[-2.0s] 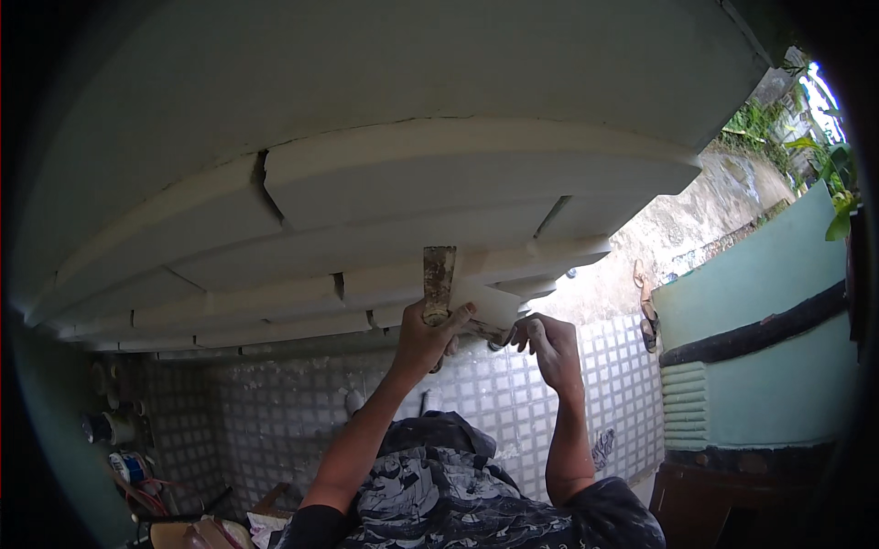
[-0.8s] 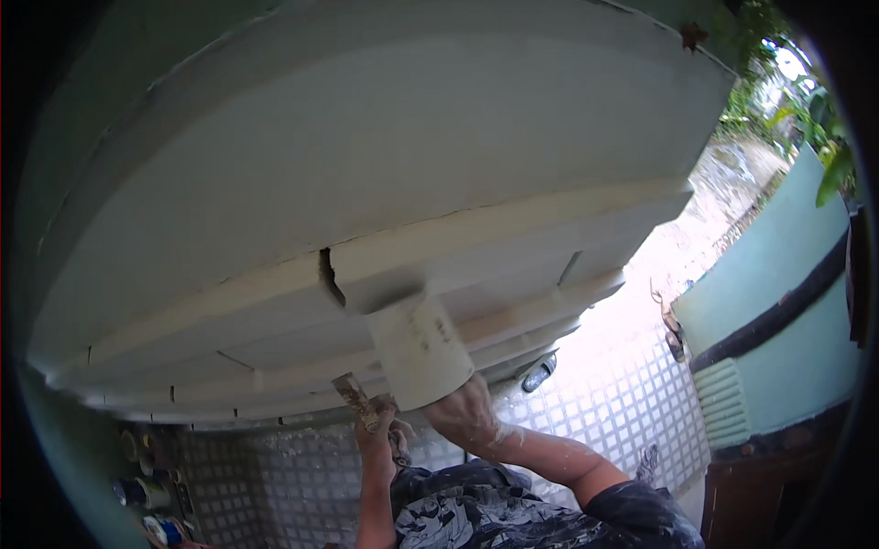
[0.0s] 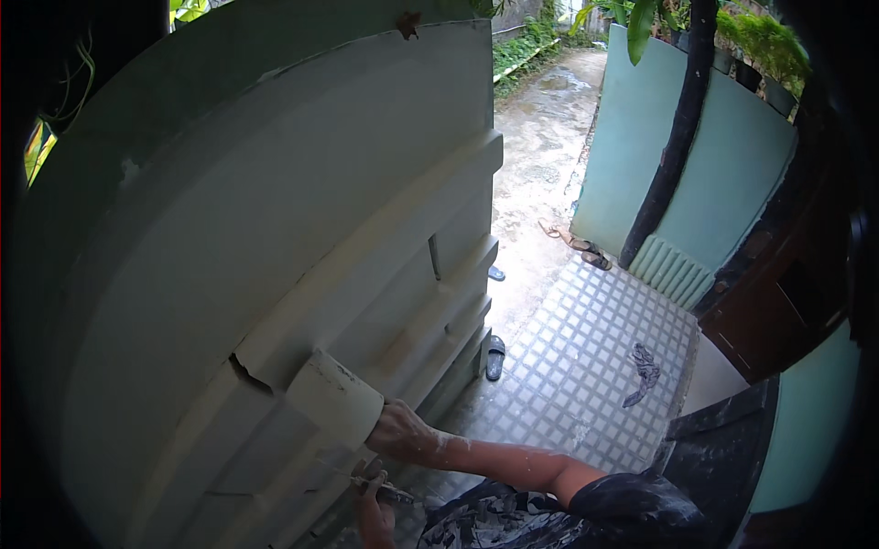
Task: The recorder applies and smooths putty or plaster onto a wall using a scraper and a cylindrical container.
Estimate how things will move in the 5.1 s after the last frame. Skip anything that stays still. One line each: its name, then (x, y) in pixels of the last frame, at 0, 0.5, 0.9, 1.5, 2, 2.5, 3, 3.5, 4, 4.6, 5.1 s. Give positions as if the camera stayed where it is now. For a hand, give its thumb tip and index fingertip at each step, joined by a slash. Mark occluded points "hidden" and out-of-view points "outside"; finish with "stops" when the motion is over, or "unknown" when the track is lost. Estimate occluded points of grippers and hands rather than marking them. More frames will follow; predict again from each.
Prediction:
metal putty scraper: (374, 486) (353, 478) (360, 455) (347, 455) (339, 469) (320, 482) (310, 497) (307, 508) (307, 514) (330, 547) (425, 522)
white cylindrical plastic container: (335, 399) (515, 219) (517, 169) (502, 176) (463, 206) (322, 346) (360, 413) (297, 329) (378, 437) (372, 453) (445, 425)
left hand: (380, 481)/(360, 463) (378, 480)/(356, 460) (385, 469)/(380, 466) (379, 468)/(371, 467) (374, 482)/(357, 482) (362, 496)/(342, 492) (347, 514)/(322, 497) (339, 523)/(321, 511) (342, 529)/(326, 522) (360, 545)/(339, 536) (438, 509)/(411, 508)
right hand: (364, 435)/(355, 429) (488, 244)/(494, 243) (506, 185)/(506, 195) (485, 195)/(487, 203) (435, 245)/(442, 240) (333, 400)/(316, 389) (375, 443)/(362, 431) (308, 382)/(296, 372) (380, 461)/(382, 459) (390, 478)/(385, 474) (463, 442)/(458, 440)

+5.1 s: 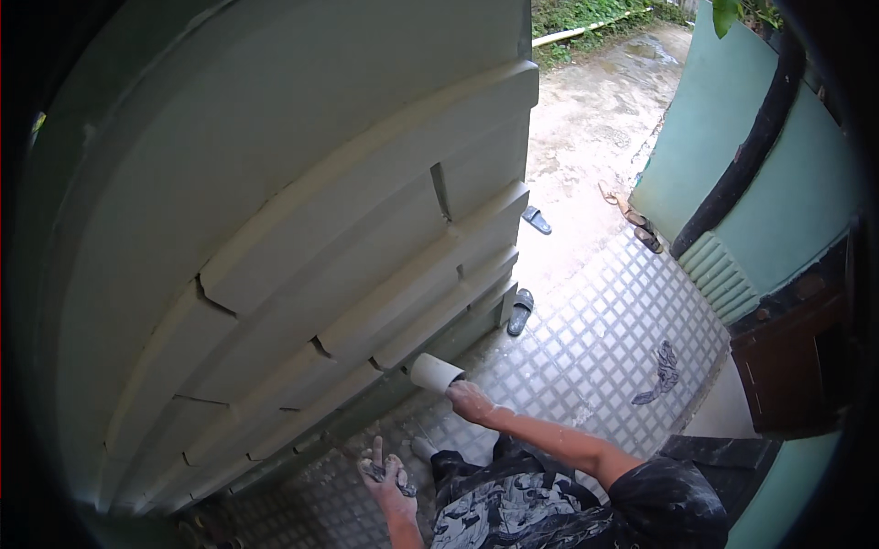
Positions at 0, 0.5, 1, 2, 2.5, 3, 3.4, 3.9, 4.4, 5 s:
metal putty scraper: (376, 471) (407, 433) (405, 429) (407, 430) (410, 442) (409, 430) (395, 445) (376, 415) (392, 445) (394, 440)
white cylindrical plastic container: (435, 375) (601, 129) (506, 311) (579, 77) (500, 337) (548, 86) (509, 239) (567, 78) (526, 263) (501, 239)
left hand: (392, 462)/(368, 452) (446, 439)/(424, 425) (443, 436)/(429, 431) (431, 433)/(427, 439) (406, 433)/(410, 440) (407, 419)/(408, 425) (383, 425)/(387, 427) (384, 413)/(383, 413) (373, 430)/(386, 445) (369, 426)/(385, 438)
right hand: (448, 398)/(444, 394) (582, 147)/(569, 177) (505, 331)/(514, 337) (569, 104)/(562, 112) (502, 336)/(509, 352) (526, 119)/(530, 116) (503, 256)/(511, 265) (557, 97)/(553, 109) (521, 278)/(524, 274) (508, 263)/(506, 266)

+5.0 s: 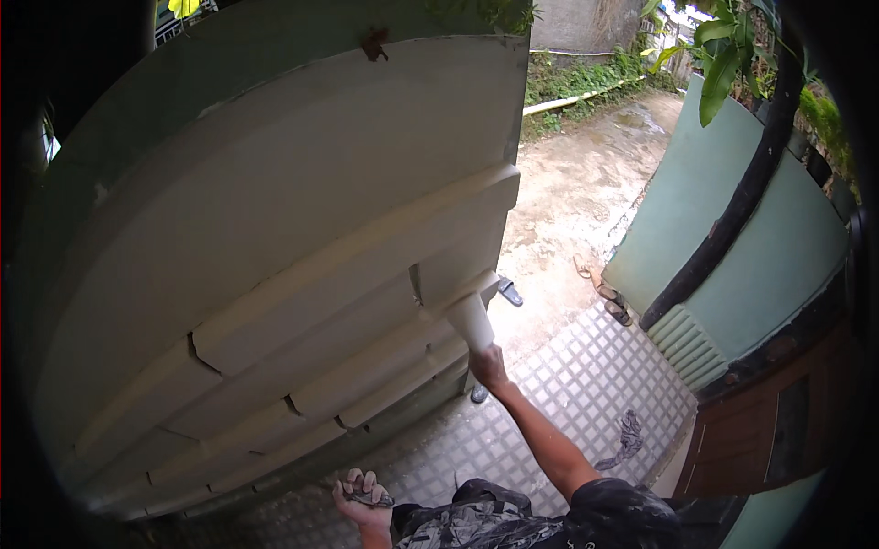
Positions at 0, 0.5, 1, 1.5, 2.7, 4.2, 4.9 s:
metal putty scraper: (356, 495) (343, 497) (344, 510) (355, 524) (377, 455) (437, 422) (373, 525)
white cylindrical plastic container: (470, 321) (514, 285) (502, 384) (488, 339) (511, 277) (494, 146) (439, 370)
left hand: (334, 481)/(348, 493) (329, 481)/(339, 490) (335, 497)/(341, 504) (345, 509)/(352, 517) (399, 453)/(402, 466) (459, 413)/(465, 420) (404, 509)/(400, 509)
right hand: (474, 344)/(472, 346) (503, 309)/(504, 314) (504, 390)/(508, 395) (486, 348)/(492, 354) (504, 287)/(499, 286) (506, 181)/(503, 179) (460, 392)/(458, 389)

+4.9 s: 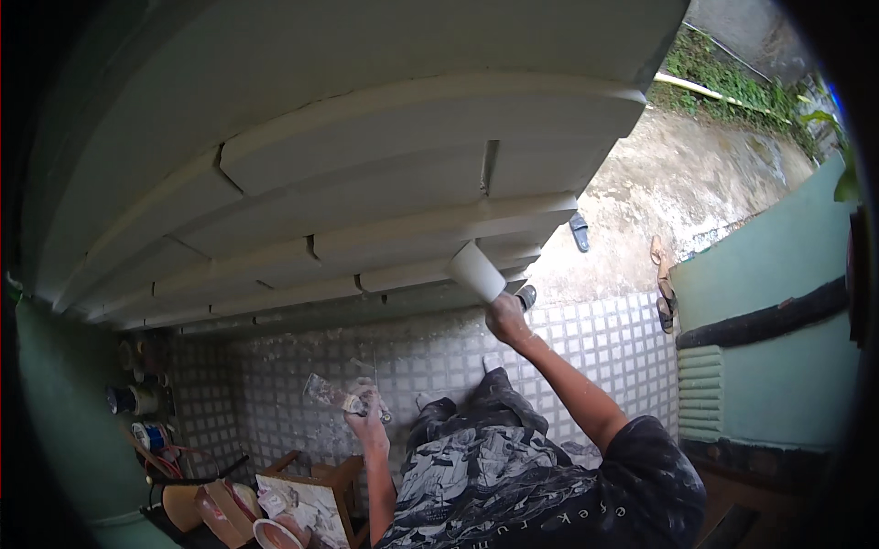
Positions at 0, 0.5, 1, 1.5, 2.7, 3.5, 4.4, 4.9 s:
metal putty scraper: (336, 398) (306, 372) (322, 259) (309, 242) (299, 225) (304, 235) stops
white cylindrical plastic container: (477, 272) (504, 338) (548, 262) (524, 237) (514, 253) (545, 249) (532, 238) (491, 254)
left hand: (373, 395)/(370, 393) (323, 371)/(327, 353) (346, 256)/(353, 240) (322, 242)/(316, 249) (318, 235)/(317, 240) (325, 239)/(319, 241) stops
right hand: (487, 303)/(486, 299) (498, 341)/(504, 340) (532, 258)/(523, 270) (489, 217)/(501, 222) (483, 241)/(486, 243) (541, 239)/(517, 241) (510, 232)/(501, 237) (458, 251)/(474, 244)

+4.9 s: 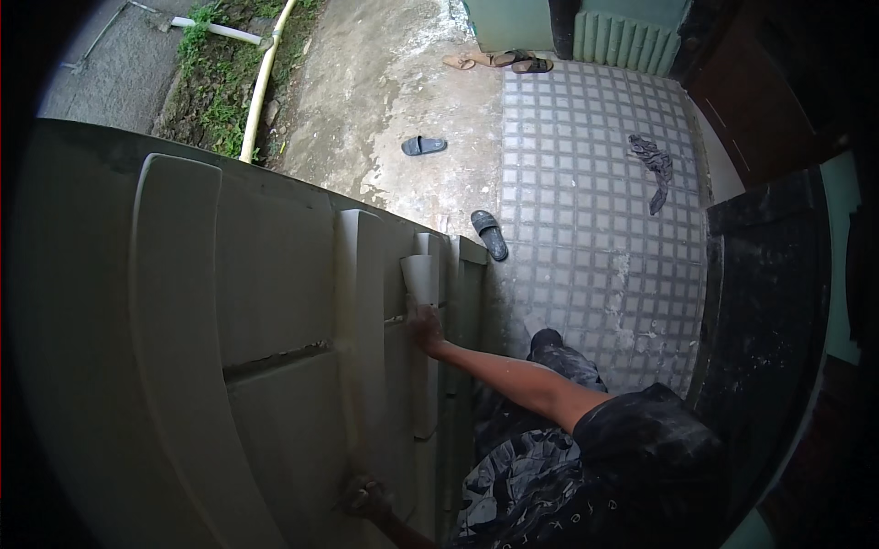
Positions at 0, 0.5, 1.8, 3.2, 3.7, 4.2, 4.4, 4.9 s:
metal putty scraper: (354, 497) (368, 486) (426, 532) (424, 535) (420, 533) (422, 527) stops
white cylindrical plastic container: (419, 280) (424, 297) (430, 367) hidden (425, 427) (430, 424) (434, 419) (436, 407)
left hand: (363, 482)/(363, 485) (373, 470)/(373, 476) (414, 537)/(406, 528) (414, 537)/(403, 532) (411, 534)/(404, 531) stops
right hand: (409, 318)/(404, 298) (418, 334)/(411, 320) (422, 377)/(426, 375) (418, 374)/(420, 371) (416, 449)/(420, 445) (423, 442)/(429, 444) (426, 438)/(432, 436) (423, 430)/(425, 421)

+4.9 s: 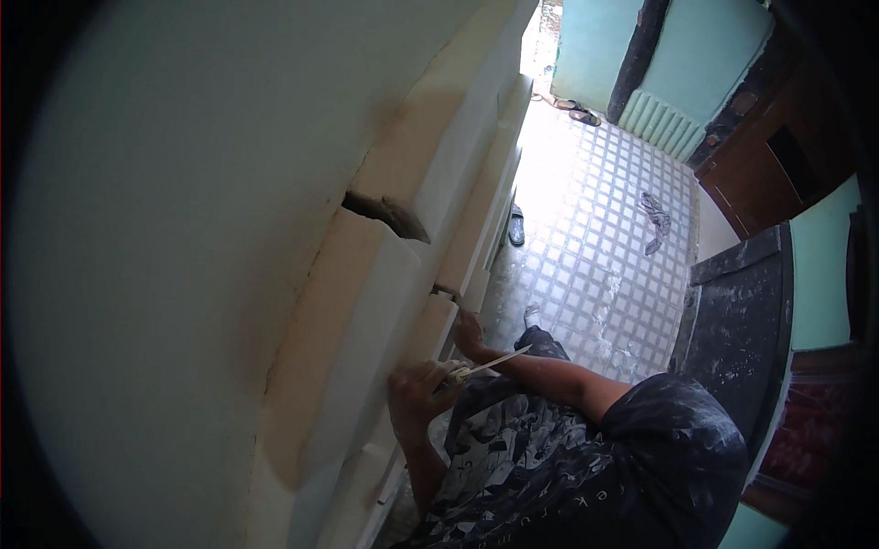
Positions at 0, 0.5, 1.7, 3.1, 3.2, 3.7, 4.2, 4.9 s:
metal putty scraper: (478, 368) (476, 371) (512, 363) outside (491, 545) (433, 517) (397, 516) (425, 507)
white cylindrical plastic container: (474, 291) (476, 279) hidden (461, 289) (467, 287) (504, 329) (509, 422) (481, 383)
left hand: (458, 378)/(451, 364) (457, 382)/(449, 367) (501, 380)/(494, 375) (504, 543)/(503, 547) (500, 538)/(498, 541) (438, 518)/(429, 514) (392, 517)/(391, 513) (403, 507)/(397, 504)
right hand: (452, 313)/(453, 309) (461, 285)/(456, 296) (483, 236)/(479, 245) (453, 298)/(455, 309) (455, 302)/(458, 306) (529, 321)/(516, 324) (538, 422)/(517, 413) (477, 389)/(475, 385)

